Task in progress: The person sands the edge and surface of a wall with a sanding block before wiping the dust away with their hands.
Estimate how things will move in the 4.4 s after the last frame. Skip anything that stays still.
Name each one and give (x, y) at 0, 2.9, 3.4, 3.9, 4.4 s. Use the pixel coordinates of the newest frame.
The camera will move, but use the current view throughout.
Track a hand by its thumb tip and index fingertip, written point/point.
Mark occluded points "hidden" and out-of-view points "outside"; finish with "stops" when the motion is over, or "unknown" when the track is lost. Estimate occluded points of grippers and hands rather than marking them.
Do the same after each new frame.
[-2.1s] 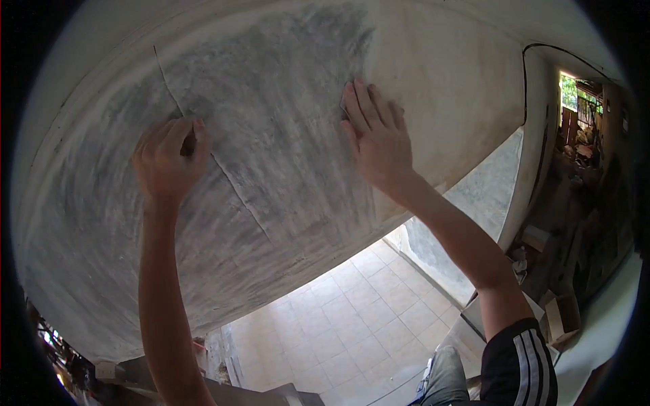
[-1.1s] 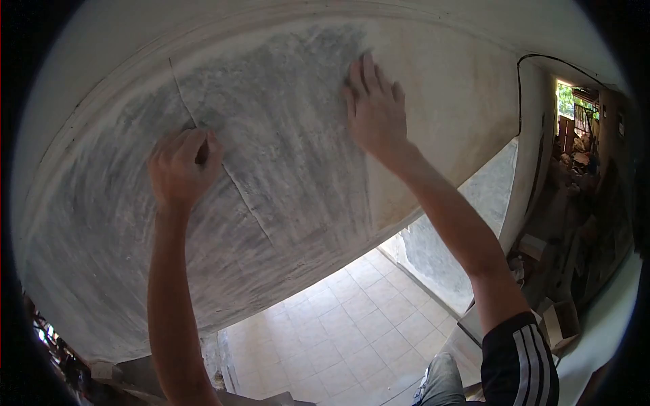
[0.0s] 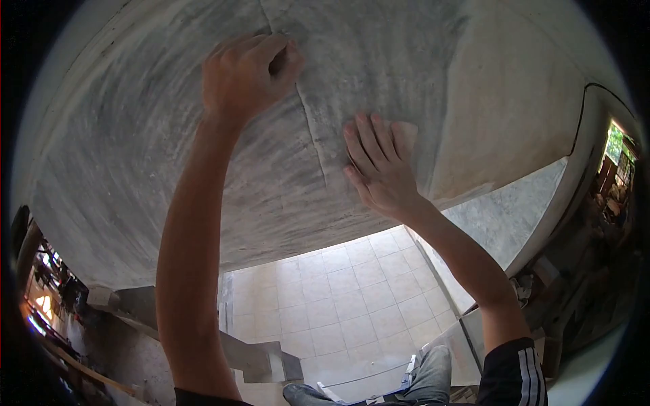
sanding block: (388, 142) (488, 203) (487, 137) (490, 126) (483, 112)
left hand: (289, 46)/(284, 47) (303, 43)/(282, 56) (288, 47)/(277, 37) stops
right hand: (343, 164)/(345, 125) (493, 202)/(498, 181) (477, 150)/(493, 124) (479, 132)/(487, 108) (461, 114)/(468, 88)

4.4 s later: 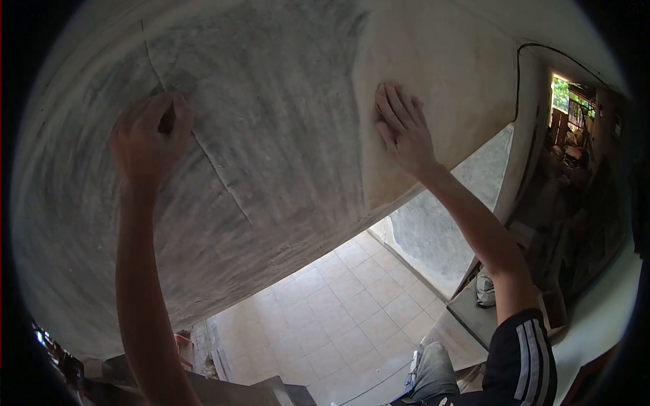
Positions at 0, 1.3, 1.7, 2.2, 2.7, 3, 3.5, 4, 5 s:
sanding block: (399, 107) (383, 61) (390, 66) (389, 73) (386, 78) (396, 148) (386, 146) (388, 139) (393, 125)
right hand: (377, 116)/(379, 86) (362, 65)/(360, 43) (368, 82)/(367, 61) (365, 85)/(364, 64) (362, 89)/(361, 68) (374, 148)/(372, 128) (375, 140)/(371, 125) unknown

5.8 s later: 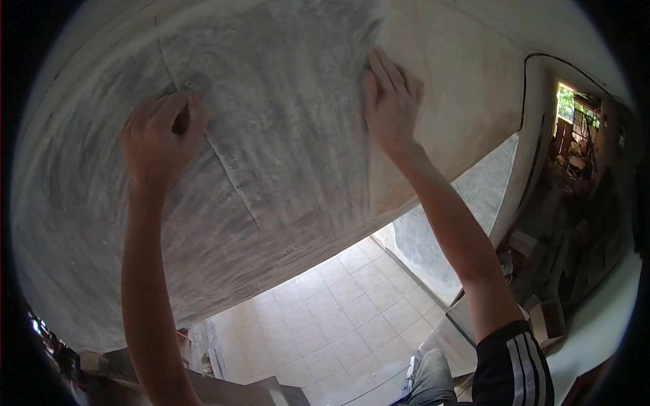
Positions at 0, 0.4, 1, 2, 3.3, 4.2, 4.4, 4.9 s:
sanding block: (396, 79) (404, 123) (396, 80) (396, 73) (398, 116) (392, 141) (392, 90) (396, 113)
right hand: (370, 89)/(372, 67) (381, 128)/(380, 106) (371, 95)/(371, 74) (368, 91)/(371, 67) (370, 127)/(372, 101) (365, 144)/(366, 118) (365, 102)/(368, 76) (366, 117)/(370, 91)

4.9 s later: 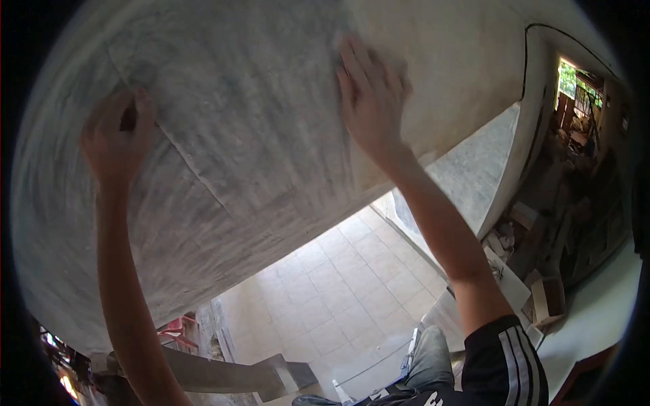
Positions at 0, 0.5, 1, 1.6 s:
sanding block: (378, 73) (373, 92) (373, 113) (377, 105)
left hand: (141, 90)/(134, 99) (145, 89)/(135, 88) (148, 80)/(137, 105) (144, 85)/(133, 85)
right hand: (342, 80)/(345, 50) (329, 87)/(343, 51) (334, 108)/(349, 70) (341, 100)/(350, 66)

